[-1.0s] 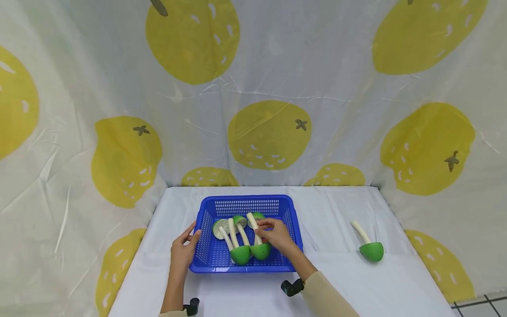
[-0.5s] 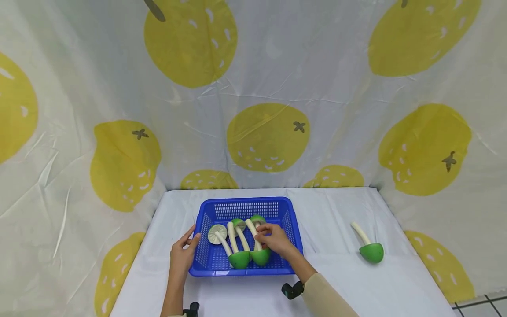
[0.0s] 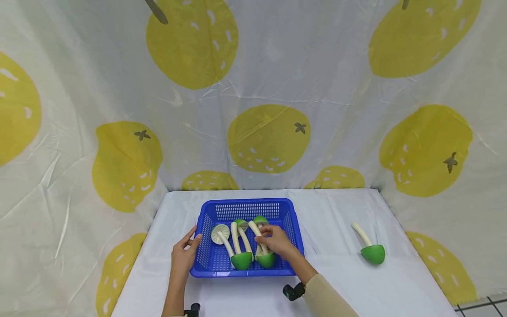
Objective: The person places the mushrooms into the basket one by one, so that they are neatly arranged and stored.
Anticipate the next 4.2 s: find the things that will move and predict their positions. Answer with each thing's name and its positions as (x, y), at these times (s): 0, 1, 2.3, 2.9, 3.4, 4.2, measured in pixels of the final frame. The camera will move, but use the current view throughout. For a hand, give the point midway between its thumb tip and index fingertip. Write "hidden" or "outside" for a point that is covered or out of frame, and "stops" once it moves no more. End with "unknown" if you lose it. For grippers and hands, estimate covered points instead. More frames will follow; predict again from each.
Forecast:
right hand: (261, 237) (269, 229) (299, 215) (315, 217) (330, 218) (351, 224)

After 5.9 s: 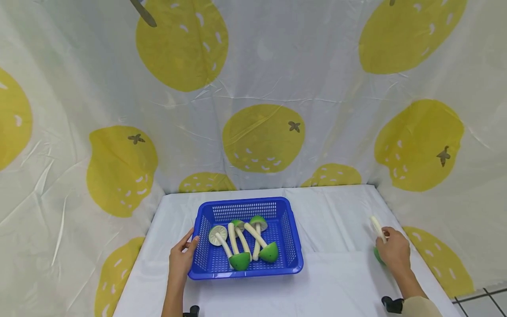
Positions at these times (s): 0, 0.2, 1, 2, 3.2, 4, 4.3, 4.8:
green-capped toy mushroom with white stem: (382, 240) (381, 240) (363, 235) (329, 223) (304, 224) (287, 226) (283, 228) (278, 235)
right hand: (389, 236) (389, 235) (369, 227) (336, 213) (309, 213) (292, 216) (287, 219) (282, 225)

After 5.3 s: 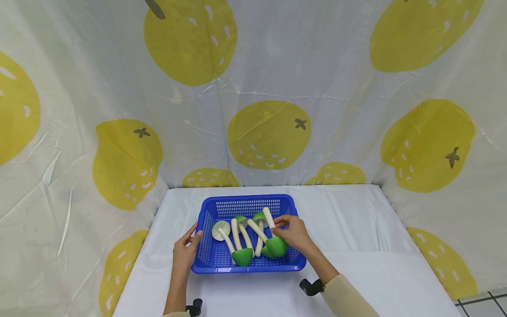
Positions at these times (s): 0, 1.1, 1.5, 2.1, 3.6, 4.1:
green-capped toy mushroom with white stem: (274, 236) (245, 238) (236, 239) (223, 244) (219, 250) (219, 250)
right hand: (278, 227) (248, 228) (238, 229) (227, 235) (238, 232) (255, 227)

